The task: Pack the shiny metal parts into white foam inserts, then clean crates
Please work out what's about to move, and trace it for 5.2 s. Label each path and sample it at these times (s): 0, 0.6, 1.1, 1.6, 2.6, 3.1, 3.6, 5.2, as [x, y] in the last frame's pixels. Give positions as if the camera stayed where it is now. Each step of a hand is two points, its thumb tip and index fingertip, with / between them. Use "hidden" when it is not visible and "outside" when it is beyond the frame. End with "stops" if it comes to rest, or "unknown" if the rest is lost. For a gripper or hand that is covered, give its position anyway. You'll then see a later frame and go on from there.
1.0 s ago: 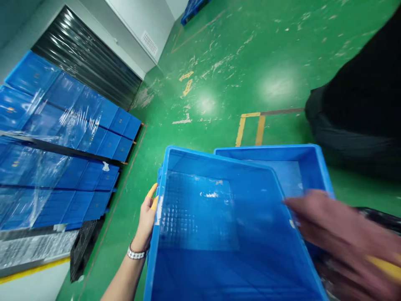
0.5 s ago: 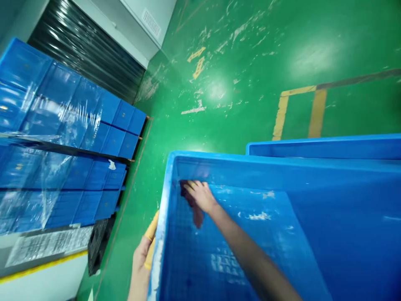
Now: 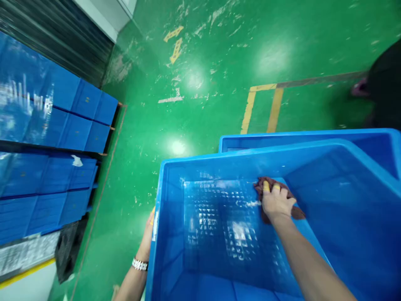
blue plastic crate: [263, 234] [282, 238] [285, 243] [292, 244] [291, 244] [290, 246] [292, 242] [273, 232]
maroon cleaning cloth: [276, 197] [214, 181] [273, 189] [311, 193] [289, 198] [271, 204] [309, 197] [310, 181]
left hand: [160, 210]/[162, 203] [182, 214]/[179, 210] [185, 214]/[181, 209] [184, 216]/[181, 212] [185, 216]/[182, 213] [185, 216]/[182, 213] [185, 219]/[182, 219] [185, 216]/[184, 215]
right hand: [269, 190]/[266, 182] [210, 184]/[203, 177] [250, 187]/[251, 180] [284, 185]/[293, 178] [265, 199]/[271, 184] [263, 204]/[263, 191] [290, 195]/[304, 188] [290, 177]/[316, 167]

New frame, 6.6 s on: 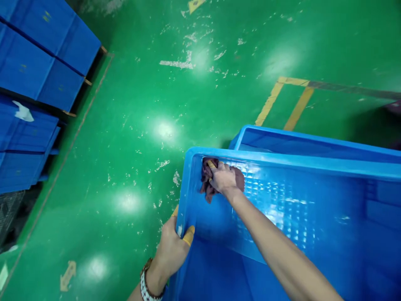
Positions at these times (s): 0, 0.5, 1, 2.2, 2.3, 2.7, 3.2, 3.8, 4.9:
blue plastic crate: [291, 242] [308, 248] [294, 240] [309, 247] [316, 255] [335, 282] outside outside [367, 299]
maroon cleaning cloth: [218, 177] [209, 185] [204, 174] [313, 189] [277, 179] [286, 187] [347, 213] [278, 205] [288, 201]
left hand: [193, 222]/[190, 207] [195, 223]/[190, 208] [196, 232]/[190, 215] [198, 229]/[194, 215] [198, 230]/[195, 219] [192, 228]/[185, 223] [189, 224]/[180, 221] [192, 227]/[184, 225] [196, 226]/[189, 221]
right hand: [211, 175]/[209, 162] [210, 185]/[204, 170] [205, 173]/[202, 162] [311, 180]/[314, 180] [235, 174]/[235, 168] [270, 190]/[268, 181] [326, 221]/[339, 211] [279, 215]/[278, 200] [276, 210]/[271, 196]

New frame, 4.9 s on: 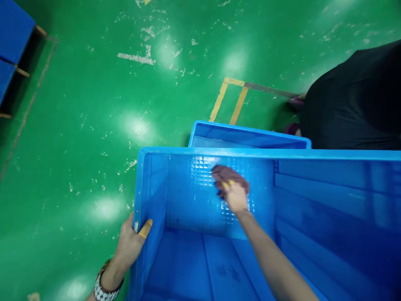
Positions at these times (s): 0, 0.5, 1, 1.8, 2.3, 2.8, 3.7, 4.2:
blue plastic crate: [254, 234] [244, 224] [238, 216] [219, 203] [215, 205] [239, 221] [216, 201] [229, 206]
maroon cleaning cloth: [229, 181] [182, 169] [183, 168] [185, 168] [187, 171] [184, 169] [179, 165] [169, 170]
left hand: [151, 217]/[148, 214] [150, 216]/[148, 213] [154, 217]/[155, 213] [156, 215]/[157, 197] [156, 214]/[158, 202] [157, 212]/[157, 194] [157, 210]/[158, 196] [156, 211]/[156, 197]
right hand: [222, 189]/[219, 179] [178, 176]/[173, 170] unknown

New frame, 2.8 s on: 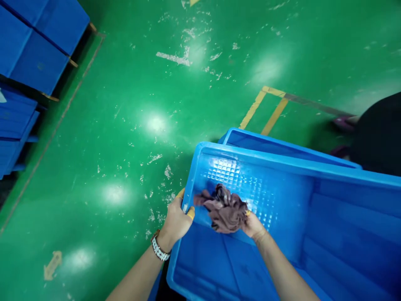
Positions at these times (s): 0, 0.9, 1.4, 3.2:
blue plastic crate: [285, 234] [259, 209] [271, 217] [288, 221]
maroon cleaning cloth: [212, 172] [208, 167] [201, 171] [196, 179]
left hand: [194, 207]/[192, 191] [195, 206]/[193, 193] [192, 206]/[191, 194] [198, 151]/[191, 140]

